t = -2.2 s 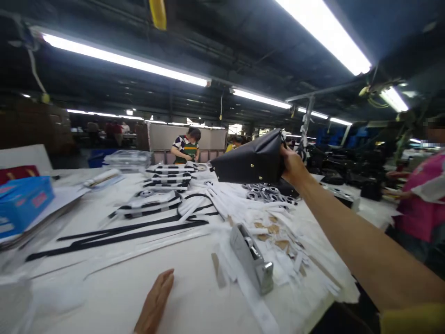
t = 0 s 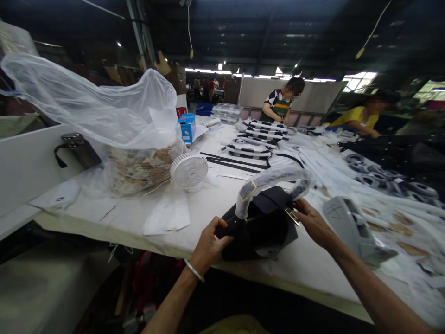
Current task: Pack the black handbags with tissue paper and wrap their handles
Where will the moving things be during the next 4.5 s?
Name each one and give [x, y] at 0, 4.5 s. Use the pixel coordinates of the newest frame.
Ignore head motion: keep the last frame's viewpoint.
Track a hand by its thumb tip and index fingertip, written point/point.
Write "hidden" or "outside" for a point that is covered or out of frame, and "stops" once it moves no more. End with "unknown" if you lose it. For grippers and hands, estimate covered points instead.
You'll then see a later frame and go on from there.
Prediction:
black handbag with wrapped handle: [259, 225] [264, 210]
left hand: [232, 238]/[228, 232] [282, 288]/[297, 277]
right hand: [288, 209]/[284, 196] [378, 331]/outside

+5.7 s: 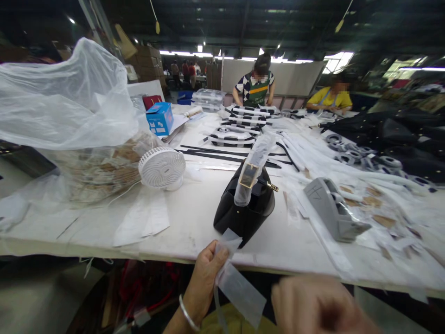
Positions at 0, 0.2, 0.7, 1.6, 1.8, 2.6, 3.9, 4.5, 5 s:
black handbag with wrapped handle: [245, 204] [245, 204] [245, 204] [245, 204] [244, 204] [237, 205] [232, 205] [246, 195] [246, 195]
translucent protective sleeve: [235, 276] [237, 279] [240, 263] [220, 266] [200, 288] [197, 276] [201, 278] [220, 268] [231, 223]
left hand: [227, 249]/[231, 250] [233, 253]/[236, 255] [238, 256]/[238, 260] [225, 255]/[218, 263] [213, 249]/[208, 259] [201, 274]/[197, 280] [207, 267]/[206, 271] [223, 247]/[219, 255] [225, 214]/[225, 220]
right hand: [275, 296]/[279, 308] [248, 254]/[251, 251] [248, 237]/[247, 240] [232, 241]/[234, 244] [232, 243]/[233, 243] [224, 238]/[228, 233] [219, 243]/[221, 243] [257, 239]/[253, 242] [245, 231]/[239, 229]

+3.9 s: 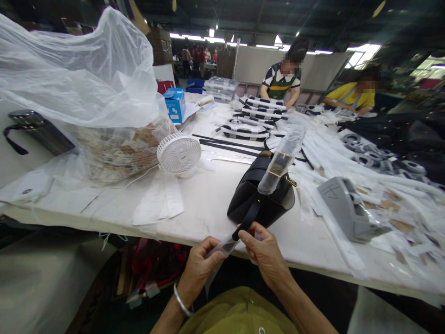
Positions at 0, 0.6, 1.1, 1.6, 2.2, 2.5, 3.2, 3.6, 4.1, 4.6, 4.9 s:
black handbag with wrapped handle: [263, 193] [281, 184] [281, 184] [281, 184] [281, 184] [281, 184] [279, 183] [275, 184] [276, 187] [284, 187] [289, 187]
translucent protective sleeve: [218, 260] [237, 252] [250, 212] [234, 237] [238, 241] [248, 210] [251, 213] [241, 231] [240, 230] [241, 251] [246, 238]
left hand: [225, 251]/[222, 255] [241, 233]/[235, 241] [244, 202]/[243, 209] [250, 200]/[245, 206] [250, 203]/[245, 210] [249, 206]/[248, 214] [251, 231]/[261, 221] [234, 244]/[237, 241] [223, 259]/[232, 255] [251, 208]/[256, 223] [257, 211]/[250, 223]
right hand: [239, 229]/[238, 230] [276, 229]/[269, 232] [265, 220]/[257, 219] [250, 208]/[245, 215] [255, 202]/[251, 210] [253, 204]/[249, 211] [254, 201]/[259, 212] [254, 199]/[259, 212] [253, 199]/[257, 212] [255, 203]/[255, 213] [257, 199]/[258, 217]

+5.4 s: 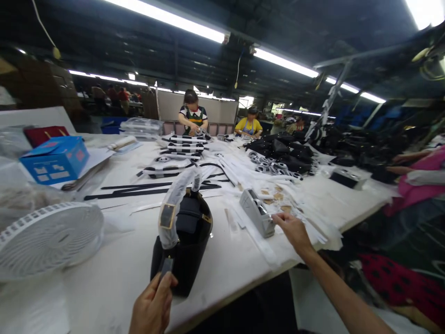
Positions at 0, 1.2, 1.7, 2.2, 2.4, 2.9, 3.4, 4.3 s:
black handbag with wrapped handle: [182, 237] [178, 251] [172, 247] [166, 246] [166, 247] [166, 249] [167, 247] [165, 253]
translucent protective sleeve: [165, 269] [168, 313] [180, 266] [182, 269] [185, 266] [184, 268] [185, 266] outside
left hand: [170, 273]/[172, 285] [169, 276]/[173, 290] [170, 277]/[173, 295] [165, 280]/[173, 292] [166, 280]/[169, 300] [168, 281]/[175, 292] [169, 282]/[174, 295] [159, 285]/[169, 297]

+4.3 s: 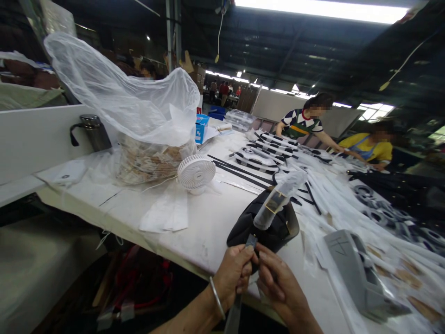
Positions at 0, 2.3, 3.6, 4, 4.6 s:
black handbag with wrapped handle: [264, 225] hidden [256, 229] [261, 217] [264, 231]
translucent protective sleeve: [240, 292] hidden [230, 244] stops

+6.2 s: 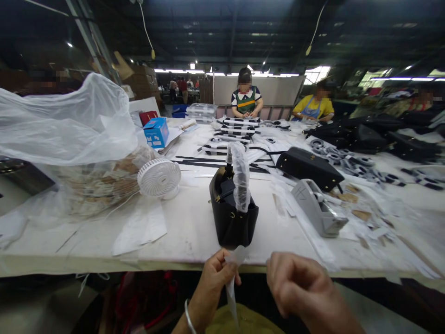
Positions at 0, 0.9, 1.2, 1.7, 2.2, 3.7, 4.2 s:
black handbag with wrapped handle: [234, 210] [234, 210] [234, 210] [234, 210] [234, 203] [230, 197] [230, 197]
translucent protective sleeve: [233, 276] [230, 266] [230, 280] [221, 272] [213, 281] [235, 250] [227, 256]
left hand: [236, 260]/[235, 267] [237, 264]/[231, 271] [236, 264]/[229, 273] [225, 259]/[220, 270] [218, 269]/[215, 276] [231, 216]/[233, 221] [226, 218]/[225, 220]
right hand: [267, 270]/[277, 288] [238, 257]/[236, 252] [235, 254]/[241, 265] [234, 245]/[243, 253] [237, 242]/[239, 244] [251, 231]/[245, 234] [233, 216]/[235, 227]

